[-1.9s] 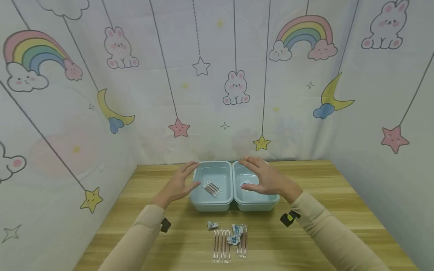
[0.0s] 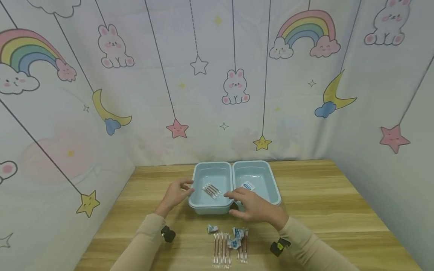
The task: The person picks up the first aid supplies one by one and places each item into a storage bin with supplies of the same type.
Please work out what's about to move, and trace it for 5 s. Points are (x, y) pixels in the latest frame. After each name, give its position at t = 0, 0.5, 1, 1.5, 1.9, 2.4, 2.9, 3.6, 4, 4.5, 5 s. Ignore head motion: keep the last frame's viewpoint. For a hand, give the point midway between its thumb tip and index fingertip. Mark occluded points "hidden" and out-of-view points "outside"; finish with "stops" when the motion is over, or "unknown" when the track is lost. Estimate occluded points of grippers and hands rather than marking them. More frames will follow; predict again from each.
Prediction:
right hand: (223, 202) (222, 209) (221, 216) (217, 224) (213, 229) (213, 232) (216, 237) (218, 240) (219, 240) (218, 237) (222, 236)

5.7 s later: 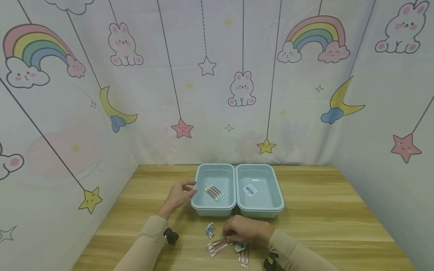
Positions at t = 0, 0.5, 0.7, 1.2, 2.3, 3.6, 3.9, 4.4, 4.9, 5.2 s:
wide strip of wrapped cotton swabs: (218, 245) (219, 235) (219, 232) (218, 226) (220, 204) (222, 184) (221, 182) (222, 180) stops
right hand: (222, 238) (223, 230) (223, 228) (223, 224) (224, 207) (224, 189) (224, 187) (225, 185) stops

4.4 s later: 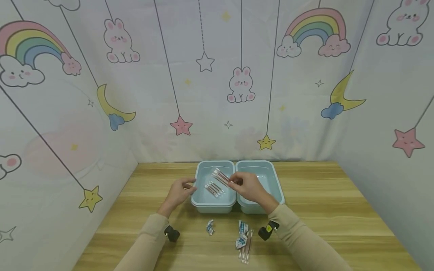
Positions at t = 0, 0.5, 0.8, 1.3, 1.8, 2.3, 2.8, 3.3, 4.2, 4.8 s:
wide strip of wrapped cotton swabs: (222, 178) (220, 176) (219, 176) (217, 179) (215, 198) stops
right hand: (224, 182) (223, 182) (222, 181) (222, 179) (225, 178) (226, 179) (228, 180) (231, 183) (237, 188) (239, 195)

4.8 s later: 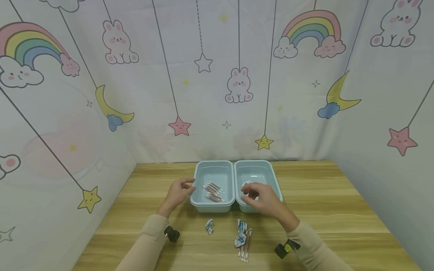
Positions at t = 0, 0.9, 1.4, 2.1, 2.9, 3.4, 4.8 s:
right hand: (238, 194) (243, 202) (243, 204) (243, 208) (243, 215) (242, 219) (243, 231)

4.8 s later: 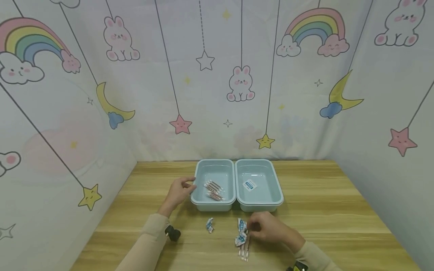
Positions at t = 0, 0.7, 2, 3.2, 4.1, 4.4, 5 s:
narrow strip of wrapped cotton swabs: (245, 245) (245, 243) (241, 239) (237, 222) (235, 216) (234, 214) (232, 207)
right hand: (244, 230) (242, 230) (244, 234) (243, 223) (242, 218) (240, 216) (237, 210)

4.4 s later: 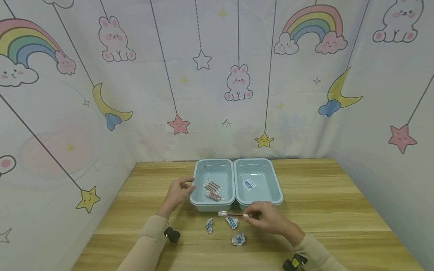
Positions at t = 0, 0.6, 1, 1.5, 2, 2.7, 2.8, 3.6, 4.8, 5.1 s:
narrow strip of wrapped cotton swabs: (233, 215) (231, 207) (229, 204) (228, 197) (225, 194) (223, 192) (223, 192) (222, 191) (221, 187) (220, 187)
right hand: (240, 216) (237, 211) (235, 208) (234, 202) (231, 200) (229, 197) (229, 197) (227, 195) (226, 192) (224, 192)

